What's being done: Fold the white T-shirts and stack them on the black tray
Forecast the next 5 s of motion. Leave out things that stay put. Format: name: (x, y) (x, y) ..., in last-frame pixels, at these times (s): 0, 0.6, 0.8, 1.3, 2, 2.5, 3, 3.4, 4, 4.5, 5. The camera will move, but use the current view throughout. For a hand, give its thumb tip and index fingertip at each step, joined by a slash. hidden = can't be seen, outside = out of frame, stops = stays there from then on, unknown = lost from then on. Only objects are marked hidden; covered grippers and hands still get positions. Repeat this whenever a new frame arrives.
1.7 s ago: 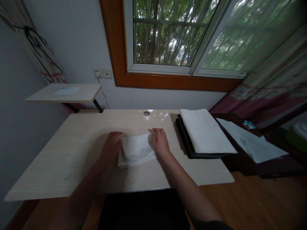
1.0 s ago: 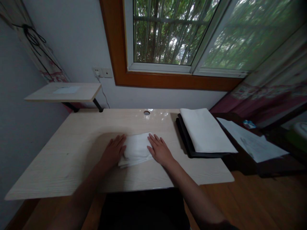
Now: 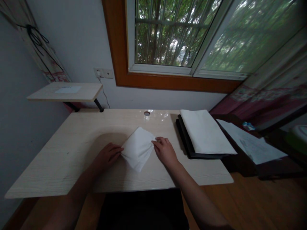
small folded white T-shirt: (139, 149) (144, 151) (144, 151) (144, 151) (143, 147) (144, 147) (140, 143) (134, 140) (134, 142) (131, 148) (132, 148)
left hand: (119, 154)/(123, 150) (131, 163)/(136, 161) (128, 154)/(133, 150) (128, 149)/(133, 144) (132, 141)/(137, 136) (132, 134)/(134, 128) (123, 132)/(122, 125) (122, 133)/(120, 127) (126, 134)/(121, 125) (127, 134)/(116, 126) (124, 133)/(117, 125)
right hand: (156, 146)/(152, 142) (152, 146)/(153, 137) (154, 146)/(153, 137) (152, 150)/(150, 141) (145, 147)/(142, 140) (149, 155)/(147, 144) (146, 152)/(145, 141) (139, 149)/(139, 139) (139, 152)/(138, 141) (137, 160)/(135, 148) (140, 151)/(142, 137)

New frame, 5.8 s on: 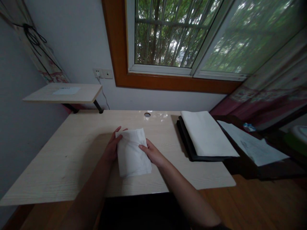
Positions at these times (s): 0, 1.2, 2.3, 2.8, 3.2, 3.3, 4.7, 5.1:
small folded white T-shirt: (133, 152) (203, 127) stops
left hand: (122, 135)/(120, 128) (122, 136)/(122, 129) (124, 137)/(125, 131) stops
right hand: (140, 145)/(138, 140) (207, 120)/(208, 117) (188, 121)/(183, 116) (188, 120)/(186, 115) unknown

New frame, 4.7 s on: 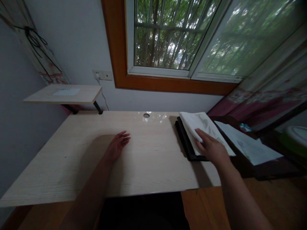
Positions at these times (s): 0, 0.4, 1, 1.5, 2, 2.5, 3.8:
right hand: (197, 140)/(196, 129) (194, 139)/(192, 129) (190, 121)/(187, 116) (195, 119)/(197, 117) (185, 127)/(185, 119) (188, 135)/(188, 124) (161, 148)/(154, 141)

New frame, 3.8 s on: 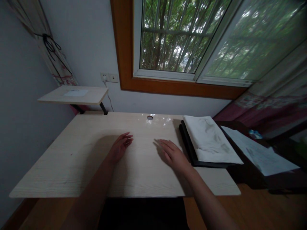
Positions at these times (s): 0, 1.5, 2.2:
left hand: (127, 139)/(128, 133) (128, 139)/(129, 134) (133, 160)/(135, 144)
right hand: (164, 151)/(158, 143) (154, 151)/(149, 145) (138, 159)/(137, 143)

